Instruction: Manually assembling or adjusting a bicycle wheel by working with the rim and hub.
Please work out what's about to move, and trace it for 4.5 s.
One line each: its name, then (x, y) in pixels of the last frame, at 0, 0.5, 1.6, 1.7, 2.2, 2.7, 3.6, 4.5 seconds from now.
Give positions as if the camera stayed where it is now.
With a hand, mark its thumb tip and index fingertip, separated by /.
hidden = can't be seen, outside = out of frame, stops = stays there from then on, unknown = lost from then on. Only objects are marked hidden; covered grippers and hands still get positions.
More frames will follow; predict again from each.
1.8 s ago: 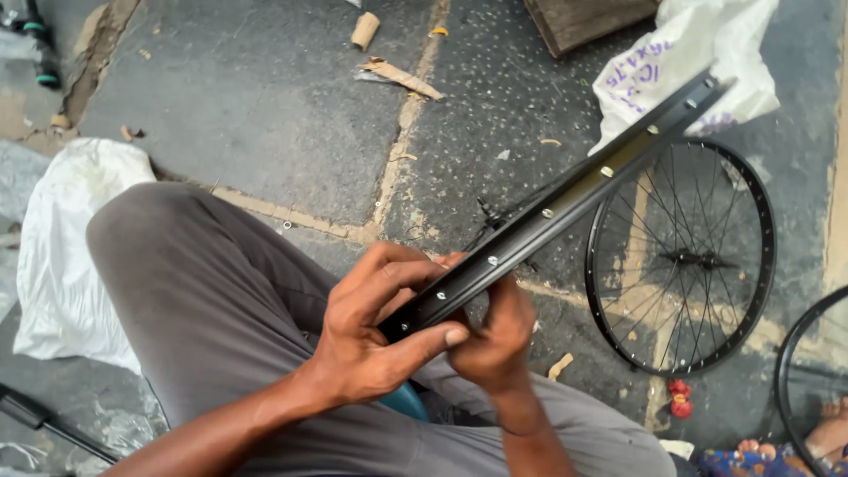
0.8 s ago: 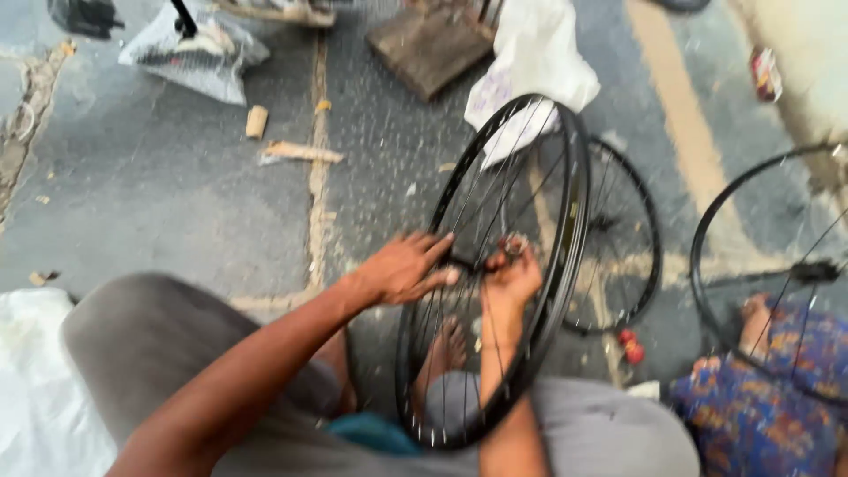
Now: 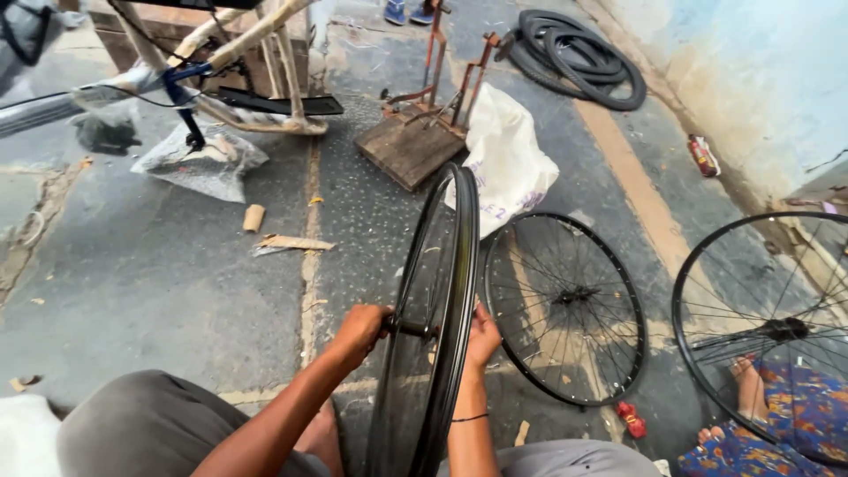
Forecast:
black spoked bicycle wheel: (415, 327) (408, 329) (403, 325) (401, 327) (393, 312) (307, 294) (157, 262) (157, 262)
black spoked bicycle wheel: (572, 297) (572, 297) (572, 297) (572, 297) (572, 297) (572, 297) (465, 328) (443, 306)
round metal spoke wrench: (467, 308) (461, 303) hidden hidden hidden hidden (546, 236) (496, 297)
left hand: (390, 307)/(386, 330) (380, 305)/(376, 331) (371, 305)/(368, 331) (370, 306)/(367, 332) (434, 301)/(383, 241) unknown
right hand: (481, 305)/(461, 304) (475, 304)/(463, 305) (469, 302)/(456, 298) (469, 303)/(456, 298) (417, 286)/(415, 281) (491, 317)/(505, 323) (526, 243)/(557, 242) (512, 294)/(497, 301)

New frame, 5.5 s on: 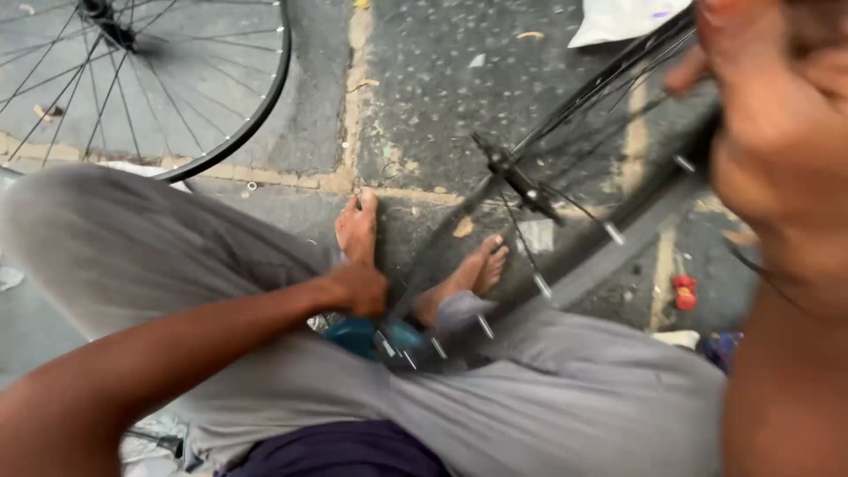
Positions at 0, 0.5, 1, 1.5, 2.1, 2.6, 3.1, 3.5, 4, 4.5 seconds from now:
black spoked bicycle wheel: (519, 183) (523, 171) (527, 158) (531, 173) (441, 158) (317, 172) (450, 215) (437, 159) (447, 145) (441, 128)
round metal spoke wrench: hidden hidden hidden (572, 125) (548, 125) (554, 150) (363, 204) (287, 195) (258, 185) (273, 190)
left hand: (378, 304)/(368, 302) (310, 373)/(304, 369) (524, 121)/(489, 67) (507, 203)/(478, 121) (410, 269)/(378, 226) (385, 248)/(354, 200) (322, 227)/(320, 180) (244, 193)/(248, 183) (209, 177)/(220, 170) (225, 177)/(222, 156)

